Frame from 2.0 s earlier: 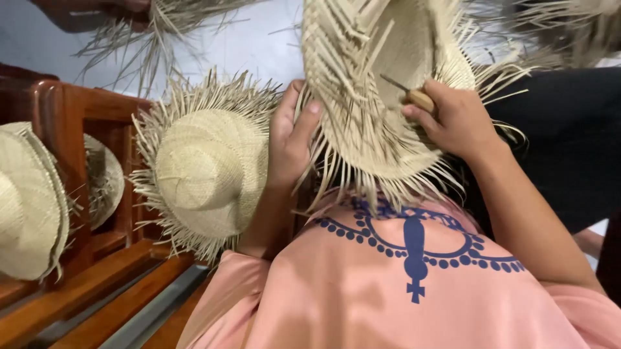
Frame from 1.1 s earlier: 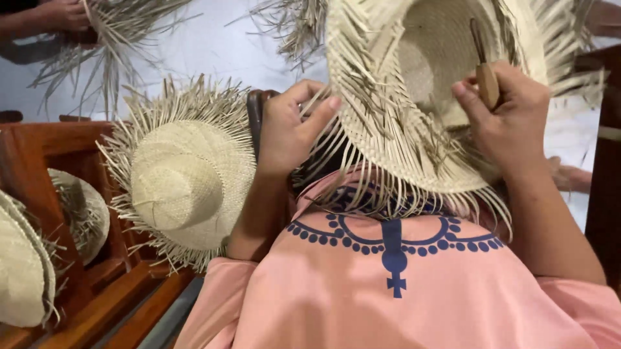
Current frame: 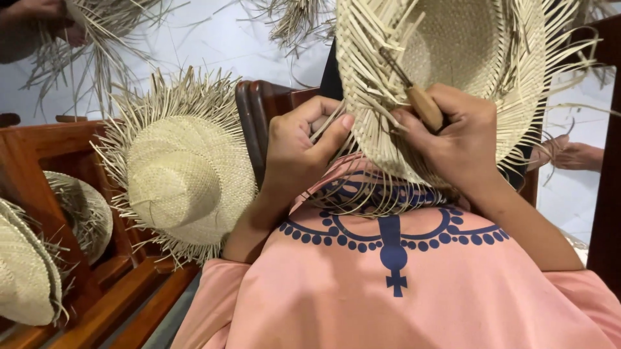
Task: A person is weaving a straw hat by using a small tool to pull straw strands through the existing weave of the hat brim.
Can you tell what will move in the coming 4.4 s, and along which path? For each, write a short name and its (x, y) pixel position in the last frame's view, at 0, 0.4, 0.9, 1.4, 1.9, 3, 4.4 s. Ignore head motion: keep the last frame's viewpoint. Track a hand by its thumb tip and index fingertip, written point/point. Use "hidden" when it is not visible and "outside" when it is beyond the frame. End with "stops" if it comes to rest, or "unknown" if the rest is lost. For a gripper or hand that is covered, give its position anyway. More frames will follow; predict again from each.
woven straw hat with frayed brim: (441, 70) (440, 73) (442, 72) (448, 71) (457, 72) (458, 76) (453, 72)
small metal weaving tool with wooden handle: (413, 91) (404, 99) (400, 129) (400, 127) (408, 132) (408, 126) (399, 125)
left hand: (351, 118)/(349, 126) (339, 107)/(348, 114) (350, 115)/(347, 102) (360, 106)/(354, 100) (365, 112)/(361, 101) (366, 109)/(360, 103) (356, 97)/(351, 120)
right hand: (397, 106)/(426, 133) (387, 119)/(415, 138) (416, 146)/(407, 114) (421, 150)/(407, 124) (432, 157)/(413, 126) (429, 141)/(417, 121) (414, 137)/(409, 119)

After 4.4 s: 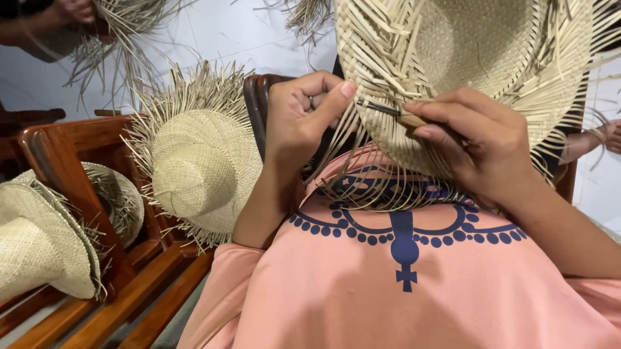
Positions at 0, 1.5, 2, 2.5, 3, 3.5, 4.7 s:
small metal weaving tool with wooden handle: (403, 116) (384, 114) (386, 115) (385, 115) (384, 109) (383, 112) (456, 136)
left hand: (353, 88)/(349, 112) (314, 140)/(320, 154) (343, 105)/(342, 96) (340, 99)/(349, 93) (289, 122)/(318, 124) (359, 103)/(361, 124) (368, 102)/(375, 103)
right hand: (418, 129)/(413, 109) (396, 125)/(401, 108) (398, 124)/(407, 109) (389, 134)/(404, 112) (392, 121)/(404, 106) (399, 127)/(401, 107) (490, 136)/(467, 124)

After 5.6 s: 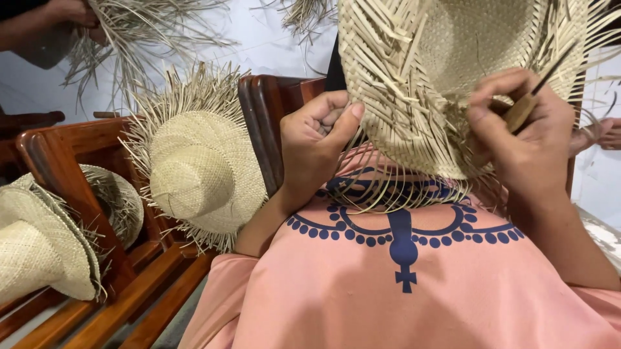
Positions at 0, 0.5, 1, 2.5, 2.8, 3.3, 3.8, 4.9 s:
small metal weaving tool with wooden handle: (529, 100) (446, 115) hidden (421, 123) (420, 122) (417, 127) (410, 128) (407, 118)
left hand: (358, 108)/(363, 110) (357, 111)/(365, 120) (361, 112)/(363, 127) (369, 111)/(374, 114) (369, 113)/(372, 119) (369, 112)/(372, 117) (366, 115)/(368, 121) (365, 113)/(370, 114)
right hand: (472, 107)/(475, 102) (394, 115)/(407, 126) (455, 139)/(437, 82) (443, 139)/(423, 119) (431, 141)/(421, 119) (428, 144)/(419, 116) (419, 143)/(414, 119) (424, 134)/(416, 118)

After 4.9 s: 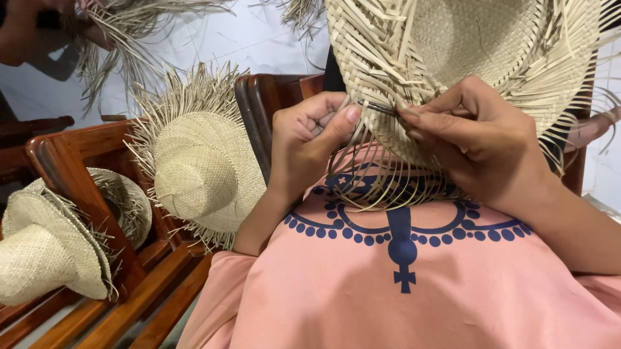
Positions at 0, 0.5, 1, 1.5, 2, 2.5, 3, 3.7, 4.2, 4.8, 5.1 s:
woven straw hat with frayed brim: (461, 51) (463, 53) (464, 50) (464, 49) (459, 48) (460, 47) (452, 48) stops
small metal weaving tool with wooden handle: (400, 114) (400, 114) (400, 115) (399, 113) (384, 109) (382, 112) (378, 114) (381, 111) (372, 112) (368, 108) (374, 114)
left hand: (356, 111)/(362, 112) (357, 112)/(364, 110) (356, 114)/(361, 119) (357, 112)/(358, 122) (354, 120)/(331, 141) (329, 109)/(349, 111) (333, 117)/(330, 112) (335, 100)/(318, 90) (325, 88)/(327, 89) (340, 114)/(336, 128) (348, 107)/(354, 120)
right hand: (418, 131)/(409, 115) (417, 128)/(407, 112) (408, 129)/(413, 114) (401, 127)/(411, 113) (382, 120)/(396, 108) (384, 123)/(396, 109) (379, 123)/(389, 113) (381, 118)/(399, 112) (371, 117)/(382, 102) (373, 115)/(381, 101) (390, 129)/(383, 107)

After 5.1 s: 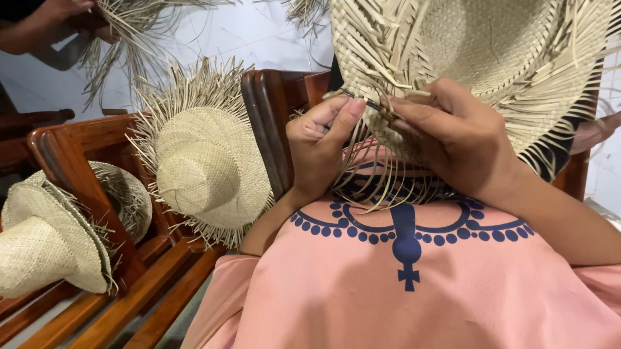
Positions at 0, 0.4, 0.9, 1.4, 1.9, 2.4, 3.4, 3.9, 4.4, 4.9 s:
woven straw hat with frayed brim: (468, 47) (474, 50) (469, 51) (469, 53) (467, 55) (466, 54) (466, 61) (472, 62) (468, 63) (462, 59)
small metal weaving tool with wooden handle: (384, 111) (392, 114) (417, 132) (452, 134) (462, 138) (465, 123) (466, 49) (460, 46) (461, 34) (459, 70)
left hand: (359, 103)/(364, 117) (361, 106)/(367, 105) (357, 104)/(365, 105) (355, 104)/(361, 88) (353, 104)/(357, 110) (367, 108)/(365, 121) (370, 119)/(377, 111) (374, 120)/(380, 108) (374, 117)/(377, 114) (364, 111)/(374, 104)
right hand: (401, 127)/(394, 104) (414, 139)/(400, 125) (434, 151)/(415, 124) (469, 149)/(447, 125) (473, 153)/(458, 121) (456, 138)/(446, 123) (442, 50)/(422, 33) (400, 58)/(417, 55) (397, 39)/(433, 33) outside

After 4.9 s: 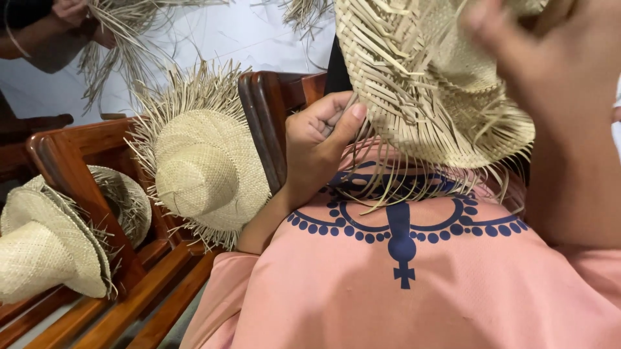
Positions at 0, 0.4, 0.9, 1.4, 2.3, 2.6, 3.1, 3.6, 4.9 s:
woven straw hat with frayed brim: (456, 56) (470, 47) (465, 51) (472, 49) (474, 49) (472, 48) (471, 47) (469, 46) (470, 41)
small metal weaving tool with wooden handle: (454, 67) (453, 92) (440, 98) (426, 105) (424, 105) (417, 103) (408, 99) (407, 97) (386, 94)
left hand: (360, 109)/(371, 102) (365, 106)/(376, 99) (363, 104)/(371, 104) (368, 101)/(377, 98) (371, 101)/(378, 99) (370, 101)/(374, 101) (366, 101)/(374, 102) (365, 98)/(372, 91) (369, 103)/(371, 106)
right hand: outside (406, 103)/(421, 96) (468, 109)/(457, 39) (452, 115)/(428, 111) (441, 115)/(427, 110) (422, 116)/(417, 109) (410, 107)/(414, 107) (418, 118)/(410, 104) (397, 105)/(392, 93)

